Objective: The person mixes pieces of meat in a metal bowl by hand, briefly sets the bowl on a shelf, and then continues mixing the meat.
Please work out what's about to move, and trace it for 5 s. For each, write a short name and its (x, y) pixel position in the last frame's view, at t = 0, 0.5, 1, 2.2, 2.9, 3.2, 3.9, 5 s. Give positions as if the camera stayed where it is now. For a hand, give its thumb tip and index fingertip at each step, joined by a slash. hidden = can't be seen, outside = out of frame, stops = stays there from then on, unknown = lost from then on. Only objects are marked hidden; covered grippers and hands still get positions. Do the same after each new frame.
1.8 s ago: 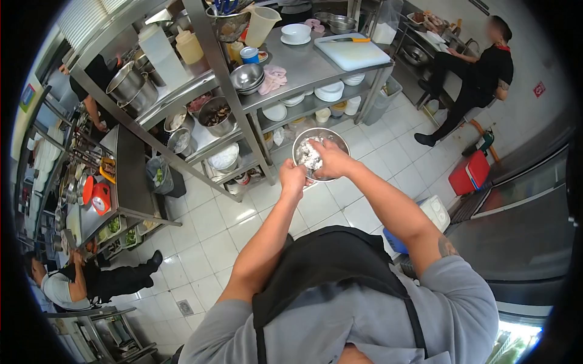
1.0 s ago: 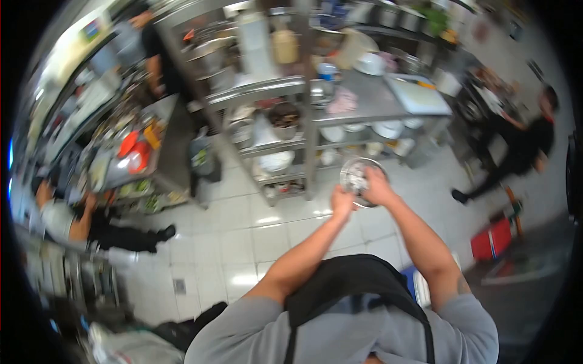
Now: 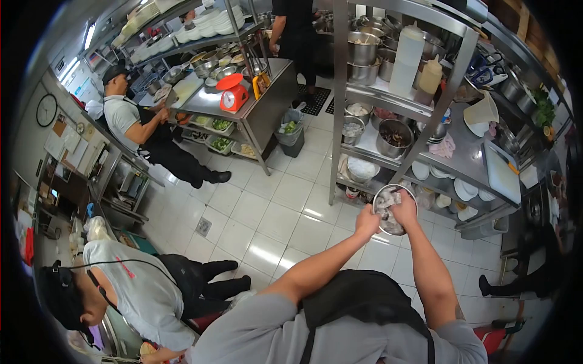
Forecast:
metal mixing bowl: (394, 209) (383, 195) (386, 192) (383, 197) (379, 196) (374, 194) (361, 191) (309, 213)
raw meat pieces: (389, 207) (376, 193) (382, 189) (373, 197) (370, 195) (367, 195) (355, 191) (309, 213)
left hand: (379, 215)/(378, 213) (366, 203)/(364, 202) (370, 203)/(369, 201) (365, 202)/(365, 199) (363, 203)/(361, 200) (358, 201)/(356, 198) (347, 200)/(344, 198) (301, 226)/(297, 225)
right hand: (394, 205)/(399, 192) (381, 205)/(386, 178) (385, 188)/(397, 179) (377, 206)/(378, 183) (379, 205)/(378, 181) (375, 201)/(368, 179) (364, 192)/(360, 177) (353, 169)/(353, 169)

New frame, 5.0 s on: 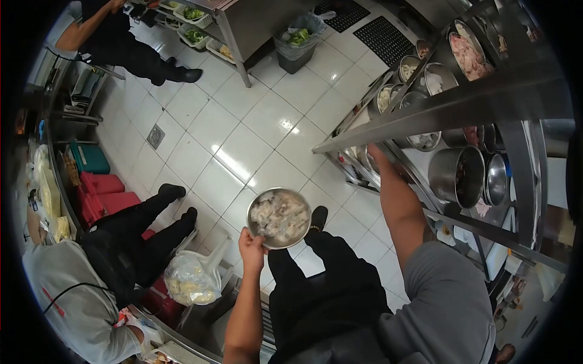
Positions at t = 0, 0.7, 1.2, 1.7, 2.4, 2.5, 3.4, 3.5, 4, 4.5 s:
metal mixing bowl: (279, 218) (277, 220) (343, 249) (400, 316) (397, 360) outside (436, 346) (438, 348) (447, 344) (451, 343)
raw meat pieces: (279, 218) (277, 220) (340, 252) (395, 314) (399, 356) (400, 360) (439, 344) (441, 342) (449, 339) (454, 336)
left hand: (262, 236)/(256, 236) (260, 238)/(254, 236) (314, 251)/(309, 252) (379, 310)/(381, 310) (391, 356)/(394, 354) (391, 360)/(394, 359) (434, 339)/(436, 338) (437, 341)/(439, 340) (446, 338)/(447, 338) (448, 338)/(450, 338)
right hand: (367, 144)/(366, 142) (390, 148)/(385, 145) (359, 230)/(355, 222) (393, 318)/(416, 302) (391, 359)/(407, 353) (393, 362)/(407, 356) (433, 348)/(448, 343) (435, 345)/(447, 341) (440, 344)/(456, 338) (448, 341)/(458, 338)

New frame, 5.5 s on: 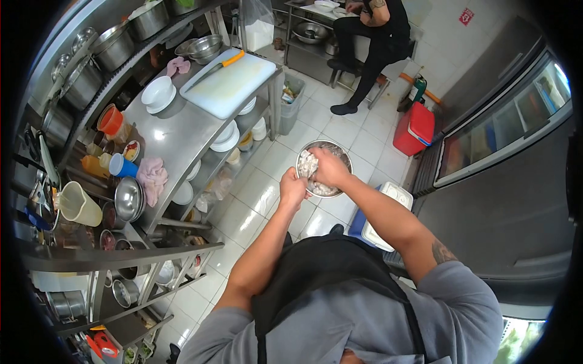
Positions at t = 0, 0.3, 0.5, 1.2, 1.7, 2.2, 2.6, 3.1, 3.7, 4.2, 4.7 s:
metal mixing bowl: (323, 168) (314, 166) (317, 166) (312, 165) (313, 175) (304, 171) stops
raw meat pieces: (312, 167) (305, 170) (309, 167) (303, 166) (308, 179) (296, 173) (297, 171) (301, 169) (301, 175) stops
left hand: (305, 180)/(303, 177) (296, 179)/(292, 177) (301, 180)/(299, 176) (298, 179)/(295, 176) (295, 186)/(292, 184) (288, 184)/(285, 182) (290, 183)/(287, 181) (292, 181)/(289, 178) (288, 183)/(285, 181) stops
right hand: (314, 178)/(312, 153) (314, 181)/(304, 162) (319, 168)/(310, 150) (313, 174)/(303, 152) (312, 174)/(301, 161) (311, 181)/(299, 161) (309, 170)/(299, 151) (307, 171)/(299, 149) (308, 173)/(295, 156) (302, 169)/(294, 159) (304, 161)/(297, 153)

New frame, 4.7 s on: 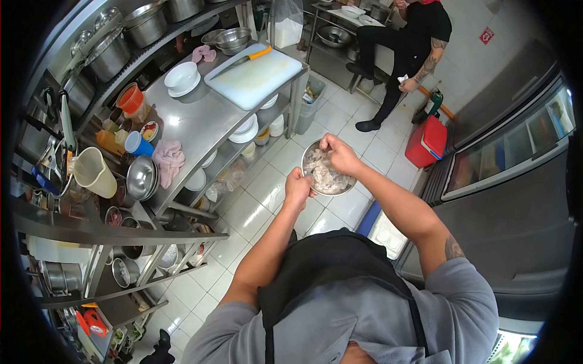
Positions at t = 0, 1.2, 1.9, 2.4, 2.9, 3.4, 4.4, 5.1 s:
raw meat pieces: (325, 172) (319, 168) (328, 173) (325, 179) (329, 177) (318, 166) (325, 152) (321, 166)
right hand: (327, 158)/(320, 149) (327, 170)/(310, 146) (320, 174)/(313, 157) (325, 170)/(318, 163) (325, 169)/(315, 160) (327, 172)/(314, 152) (324, 149)/(332, 139) (332, 176)/(322, 157)

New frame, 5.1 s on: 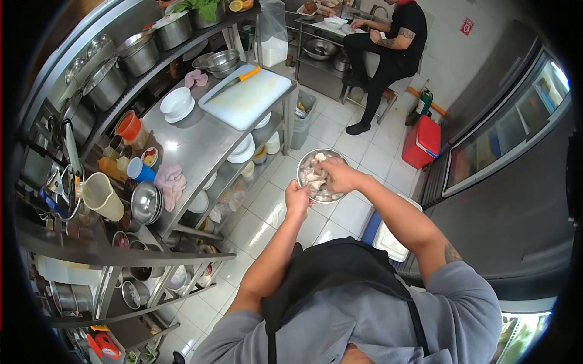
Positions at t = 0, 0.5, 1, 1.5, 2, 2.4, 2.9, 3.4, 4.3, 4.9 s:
metal mixing bowl: (324, 176) (317, 179) (307, 186) (268, 225) (225, 305) (236, 349) (235, 352) (238, 351) (225, 351) (200, 312)
raw meat pieces: (317, 177) (311, 185) (300, 193) (266, 233) (225, 306) (236, 349) (235, 352) (238, 351) (224, 351) (202, 313)
left hand: (309, 190)/(306, 187) (302, 193)/(299, 190) (293, 204)/(290, 202) (269, 245)/(266, 246) (235, 320)/(232, 321) (247, 361)/outside (247, 363)/outside (250, 362)/outside (236, 363)/outside (210, 325)/(209, 328)
right hand: (329, 185)/(317, 168) (322, 186)/(307, 172) (314, 201)/(295, 178) (276, 221)/(255, 218) (202, 300)/(196, 302) (174, 282)/(174, 279) (179, 273)/(181, 271) (173, 265)/(173, 267) (176, 254)/(176, 257) (189, 304)/(190, 303)

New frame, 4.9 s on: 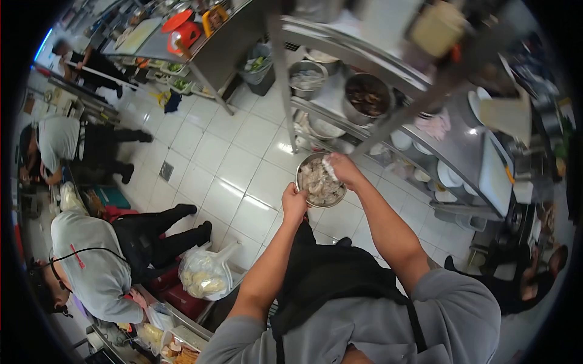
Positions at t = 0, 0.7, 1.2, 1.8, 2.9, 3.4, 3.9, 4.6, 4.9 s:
metal mixing bowl: (322, 179) (447, 244) (462, 256) (468, 254) (474, 244) (466, 246) (461, 252) stops
raw meat pieces: (321, 182) (440, 241) (457, 250) (465, 246) (472, 236) (470, 245) (457, 245) (452, 260) (458, 249)
left hand: (305, 192)/(301, 192) (431, 243)/(432, 241) (450, 250)/(452, 248) (457, 249)/(459, 247) (458, 244)/(457, 244) (454, 241)/(457, 239) (451, 246)/(453, 243) stops
right hand: (325, 161)/(321, 159) (443, 244)/(449, 230) (451, 259)/(464, 243) (462, 253)/(472, 237) (476, 231)/(477, 238) (461, 252)/(480, 238) (457, 250)/(465, 238) (458, 248)/(464, 242) (450, 258)/(465, 240)

